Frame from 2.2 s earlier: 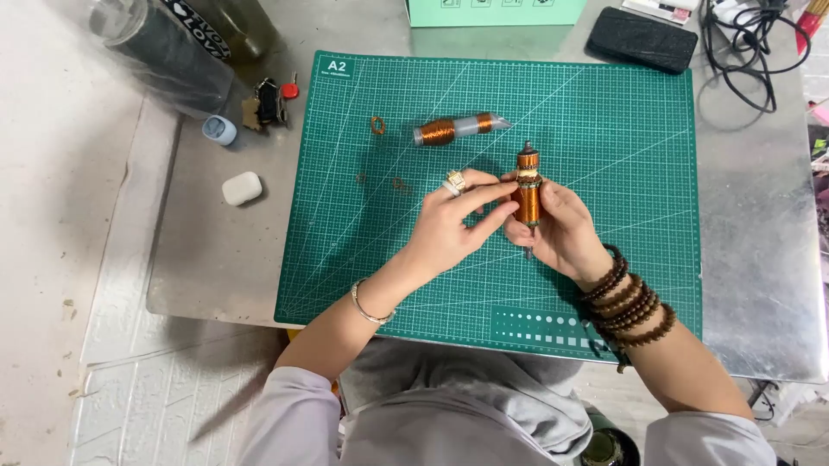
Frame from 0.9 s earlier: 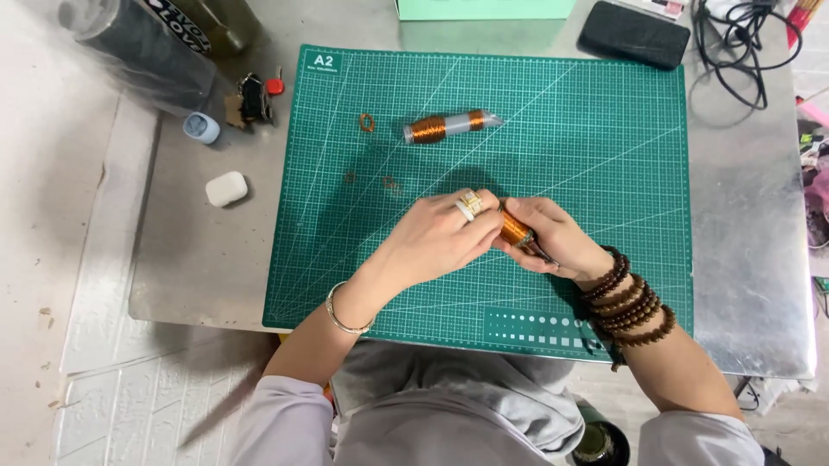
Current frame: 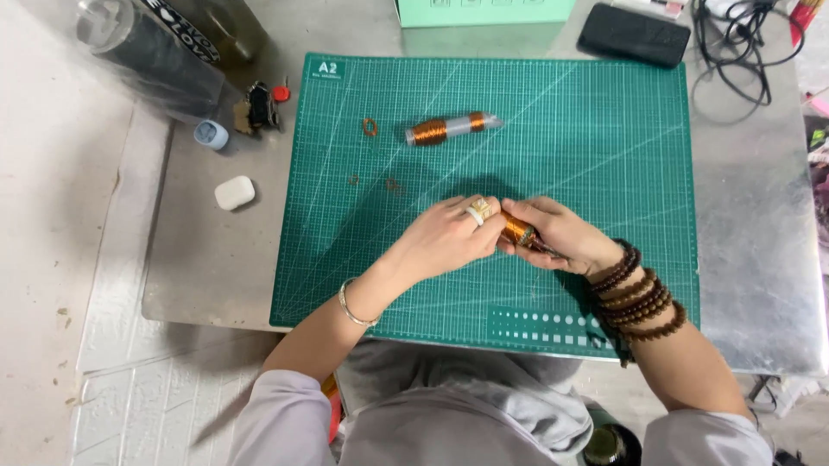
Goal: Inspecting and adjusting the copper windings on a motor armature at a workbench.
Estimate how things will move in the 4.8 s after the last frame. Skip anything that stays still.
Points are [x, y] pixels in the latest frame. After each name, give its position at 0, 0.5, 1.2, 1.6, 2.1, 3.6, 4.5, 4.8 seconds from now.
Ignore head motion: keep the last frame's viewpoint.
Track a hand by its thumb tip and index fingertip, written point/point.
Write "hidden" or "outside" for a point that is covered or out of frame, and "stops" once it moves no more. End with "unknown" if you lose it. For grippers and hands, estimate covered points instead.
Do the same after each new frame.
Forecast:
copper-wound motor armature: [514, 228] [516, 224] [507, 216] [506, 215] [513, 213] [520, 218] [502, 199] [499, 203]
left hand: [493, 224]/[492, 230] [495, 219]/[495, 221] [486, 197]/[487, 205] [473, 188]/[474, 189] [283, 117]/[285, 112] [494, 216]/[511, 193] [478, 195]/[494, 166] [478, 193]/[497, 167]
right hand: [508, 205]/[500, 242] [512, 201]/[506, 242] [505, 191]/[491, 225] [511, 192]/[495, 222] [513, 187]/[498, 217] [543, 189]/[485, 221] [521, 214]/[487, 179] [517, 218]/[478, 191]

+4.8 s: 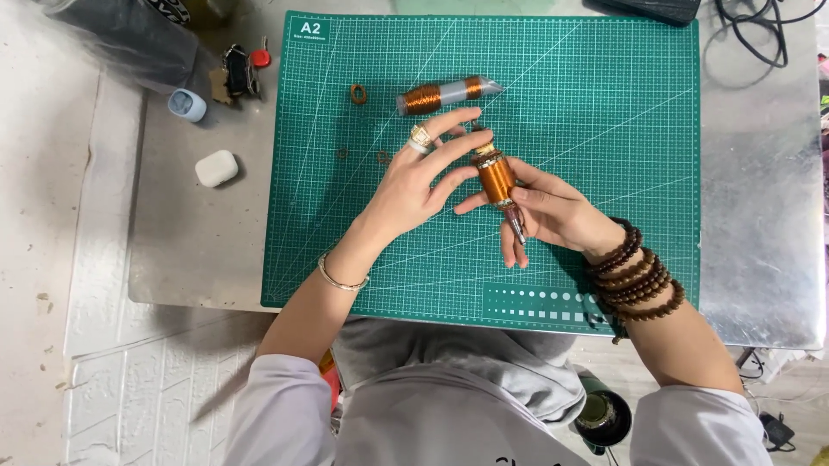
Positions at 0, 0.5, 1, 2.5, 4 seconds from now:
left hand: [473, 167]/[494, 138] [473, 175]/[486, 161] [493, 199]/[502, 196] [486, 191]/[479, 191] [480, 167]/[479, 168]
right hand: [516, 193]/[473, 164] [521, 191]/[486, 160] [518, 192]/[488, 163] [501, 200]/[507, 138] [488, 192]/[513, 137]

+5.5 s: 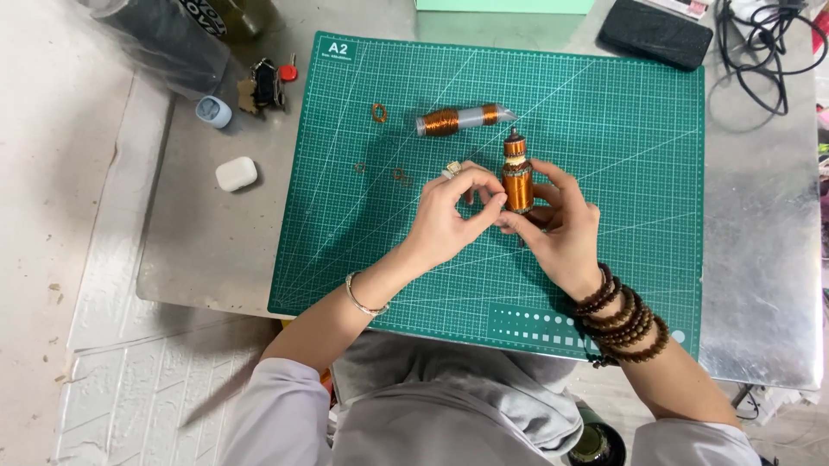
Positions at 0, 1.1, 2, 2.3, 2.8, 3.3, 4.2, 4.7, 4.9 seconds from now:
left hand: [500, 197]/[502, 195] [511, 219]/[516, 220] [500, 204]/[495, 211] [497, 202]/[493, 206] [497, 195]/[499, 194] [492, 191]/[497, 186] [493, 192]/[494, 188] [494, 195]/[489, 202] [495, 194]/[489, 202]
right hand: [503, 215]/[533, 162] [532, 226]/[529, 172] [514, 221]/[523, 162] [514, 220]/[524, 164] [514, 215]/[533, 160] [509, 219]/[528, 174] [500, 210]/[517, 170] stops

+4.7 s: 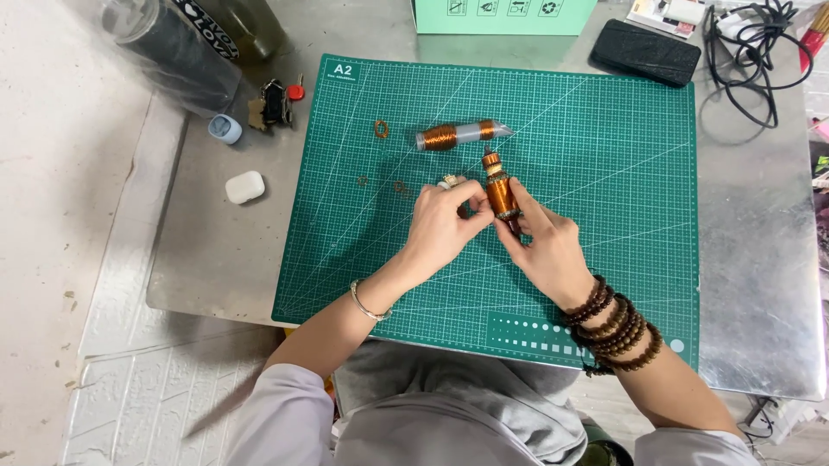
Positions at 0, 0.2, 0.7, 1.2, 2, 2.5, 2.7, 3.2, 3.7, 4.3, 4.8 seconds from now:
left hand: [491, 204]/[486, 212] [492, 203]/[487, 211] [495, 197]/[495, 193] [494, 199]/[494, 193] [485, 199]/[487, 198] [487, 202]/[485, 203] [485, 203]/[481, 203] [485, 203]/[483, 202] [484, 192]/[486, 188] stops

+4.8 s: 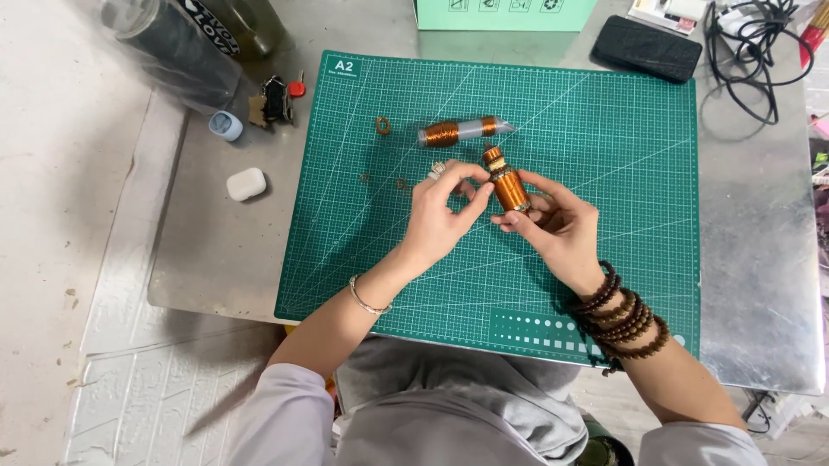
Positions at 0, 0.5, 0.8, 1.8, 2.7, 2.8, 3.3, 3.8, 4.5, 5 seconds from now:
left hand: [490, 187]/[489, 180] [497, 193]/[499, 188] [495, 196]/[494, 194] [492, 197]/[493, 196] [490, 195]/[489, 192] [488, 195]/[488, 195] [485, 200]/[485, 201] [489, 194]/[488, 190] [481, 198]/[480, 198] [482, 202]/[478, 202]
right hand: [507, 217]/[517, 173] [504, 211]/[524, 170] [500, 211]/[518, 171] [501, 212]/[519, 174] [501, 213]/[516, 180] [498, 213]/[512, 180] [493, 219]/[505, 185] [502, 213]/[518, 179] [491, 218]/[503, 188] [495, 220]/[509, 186]

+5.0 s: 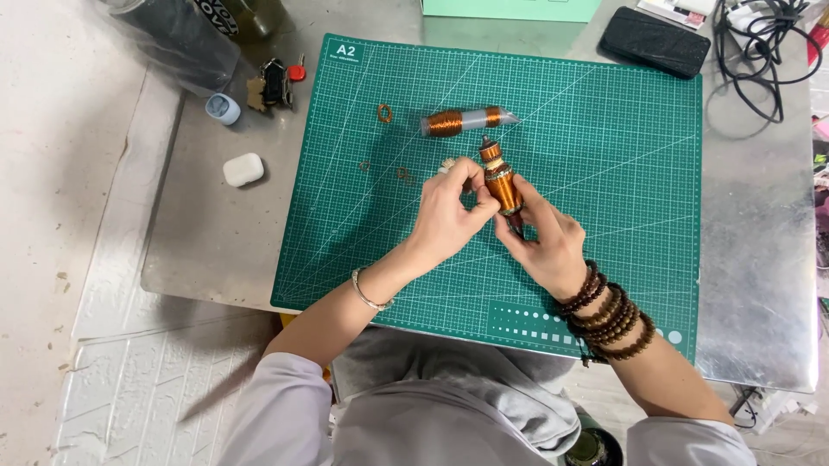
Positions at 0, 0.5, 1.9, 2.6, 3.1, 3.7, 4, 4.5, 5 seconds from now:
copper-wound motor armature: [503, 188] [512, 179] [512, 174] [519, 168] [520, 182] [525, 196] [524, 194] [525, 198] [516, 202]
left hand: [486, 193]/[482, 193] [496, 185]/[494, 184] [500, 195]/[493, 197] [488, 173]/[490, 173] [507, 188]/[512, 157] [516, 206]/[515, 167] [512, 205]/[512, 170] [509, 198]/[511, 173] [508, 205]/[497, 168]
right hand: [499, 211]/[515, 177] [507, 206]/[527, 166] [509, 196]/[523, 163] [538, 186]/[523, 156] [548, 191]/[498, 178] [545, 210]/[499, 211] [556, 191]/[523, 252] [555, 188]/[534, 251] [548, 186]/[495, 242]

